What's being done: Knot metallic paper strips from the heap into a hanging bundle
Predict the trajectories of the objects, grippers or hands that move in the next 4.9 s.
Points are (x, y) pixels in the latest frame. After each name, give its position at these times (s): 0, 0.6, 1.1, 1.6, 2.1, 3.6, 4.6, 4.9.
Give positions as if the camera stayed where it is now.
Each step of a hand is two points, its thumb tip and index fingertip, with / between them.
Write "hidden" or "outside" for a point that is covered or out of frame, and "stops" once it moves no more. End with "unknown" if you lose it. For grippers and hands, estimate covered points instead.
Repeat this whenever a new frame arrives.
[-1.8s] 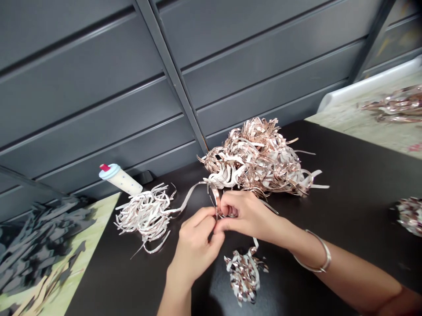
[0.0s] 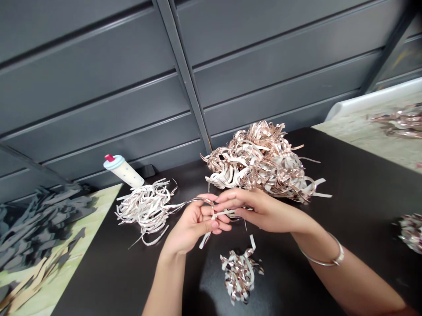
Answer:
rose-gold and white paper strip: (203, 201) (203, 200) (210, 202) (213, 200) (215, 205) (215, 204) (209, 205) (189, 199)
left hand: (222, 222)/(217, 201) (224, 221)/(220, 202) (225, 223)/(223, 210) (222, 215)/(227, 231) (217, 212)/(222, 223) (216, 213)/(221, 194) (211, 205)/(213, 208) (207, 213)/(217, 215)
right hand: (234, 211)/(214, 202) (229, 207)/(230, 198) (227, 204)/(227, 209) (228, 212)/(218, 212) (233, 200)/(229, 198) (222, 205)/(218, 202) (240, 215)/(220, 203) (249, 211)/(239, 189)

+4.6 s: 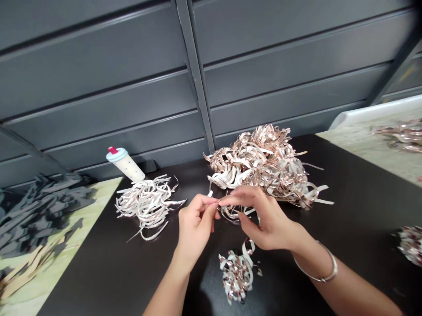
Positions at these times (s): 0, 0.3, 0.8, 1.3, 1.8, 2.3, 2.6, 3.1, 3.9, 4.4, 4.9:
rose-gold and white paper strip: (214, 203) (194, 195) (191, 193) hidden hidden hidden hidden hidden hidden hidden hidden
rose-gold and white paper strip: hidden hidden hidden hidden hidden (236, 218) (238, 206) (239, 206) (197, 214) (205, 252) (220, 267)
left hand: (216, 203)/(217, 206) (211, 210)/(221, 213) (226, 223)/(225, 235) (155, 196)/(157, 196) (159, 203)/(153, 206) (170, 203)/(168, 199) (190, 207)/(191, 199) (232, 215)/(233, 202) (220, 203)/(217, 213) (222, 208)/(224, 219) (228, 213)/(231, 227)
right hand: (245, 214)/(227, 201) (255, 211)/(245, 188) (246, 198)/(233, 187) (224, 265)/(219, 268) (230, 292)/(215, 257) (243, 221)/(245, 227) (245, 209)/(246, 213) (242, 194)/(243, 199) (226, 203)/(223, 203) (230, 202)/(229, 214) (231, 209)/(227, 215)

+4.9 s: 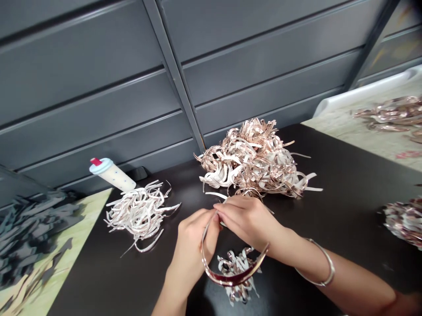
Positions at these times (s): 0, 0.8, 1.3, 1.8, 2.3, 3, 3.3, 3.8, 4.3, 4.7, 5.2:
rose-gold and white paper strip: (214, 276) (223, 275) (217, 271) (212, 280) (209, 280) (205, 203) (200, 190) (204, 193) (208, 191) (204, 193) (201, 204)
left hand: (218, 216)/(223, 231) (219, 217)/(224, 232) (216, 215)/(226, 222) (218, 218)/(224, 236) (218, 221)/(220, 238) (221, 221)/(220, 236) (215, 219)/(217, 240) (219, 223)/(224, 230) (222, 222)/(224, 237) (232, 234)/(219, 196) (224, 237)/(214, 223)
right hand: (222, 211)/(219, 218) (224, 210)/(224, 224) (222, 209)/(221, 218) (224, 212)/(226, 218) (221, 211)/(223, 220) (217, 219)/(221, 223) (231, 219)/(227, 220) (214, 220)/(228, 221) (230, 215)/(236, 218) (222, 227)/(228, 220) (230, 218)/(215, 208)

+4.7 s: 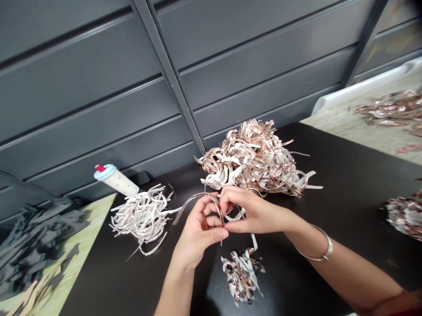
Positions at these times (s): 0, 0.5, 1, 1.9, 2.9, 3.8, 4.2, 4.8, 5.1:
rose-gold and white paper strip: (204, 195) (201, 205) (201, 202) (207, 211) (212, 200) (216, 200) (210, 202) (209, 200) (204, 199)
left hand: (233, 233)/(219, 197) (225, 236)/(215, 224) (227, 225)/(216, 200) (224, 243)/(223, 217) (217, 214)/(221, 224) (218, 211)/(222, 200) (215, 212)/(217, 193) (213, 203)/(217, 198) (210, 203)/(216, 202)
right hand: (222, 227)/(228, 220) (230, 218)/(214, 209) (227, 222)/(208, 208) (253, 212)/(238, 195) (241, 178)/(237, 184) (220, 201)/(228, 204) (222, 202)/(211, 199) (226, 204)/(208, 196) (235, 207)/(209, 199)

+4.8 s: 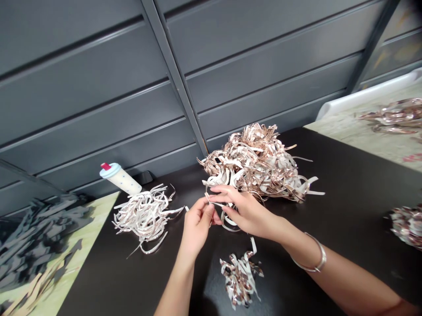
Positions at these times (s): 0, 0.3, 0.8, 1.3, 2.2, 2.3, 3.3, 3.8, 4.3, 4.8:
rose-gold and white paper strip: (210, 201) (205, 200) (181, 201) (163, 199) (161, 206) (164, 210) (151, 220) (167, 221) (156, 234) (170, 228)
left hand: (214, 204)/(218, 199) (211, 204)/(217, 203) (204, 207)/(208, 210) (189, 212)/(199, 215) (167, 209)/(169, 207) (169, 213)/(171, 211) (178, 243)/(184, 254) (191, 248)/(197, 261) (192, 247)/(202, 246) (198, 252)/(211, 254)
right hand: (227, 206)/(209, 197) (235, 209)/(210, 200) (239, 214)/(212, 208) (248, 196)/(239, 177) (230, 292)/(213, 259) (227, 271)/(214, 250) (219, 249)/(213, 250) (197, 257)/(200, 263) (203, 236)/(205, 250) (217, 239)/(218, 250)

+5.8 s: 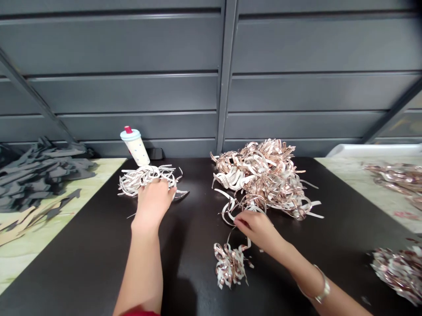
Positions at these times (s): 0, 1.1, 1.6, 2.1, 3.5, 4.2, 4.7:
rose-gold and white paper strip: hidden hidden (234, 206) (247, 191) (210, 221) (231, 248) (233, 251)
left hand: (173, 188)/(169, 190) (161, 208)/(156, 209) (204, 214)/(205, 211) (240, 208)/(242, 202) (236, 196)/(235, 213) (239, 200)/(248, 204) (241, 200)/(249, 205)
right hand: (238, 222)/(237, 231) (227, 213)/(232, 216) (230, 215)/(232, 217) (247, 182)/(254, 196) (247, 196)/(239, 197) (246, 195)/(244, 203) (246, 194)/(242, 198)

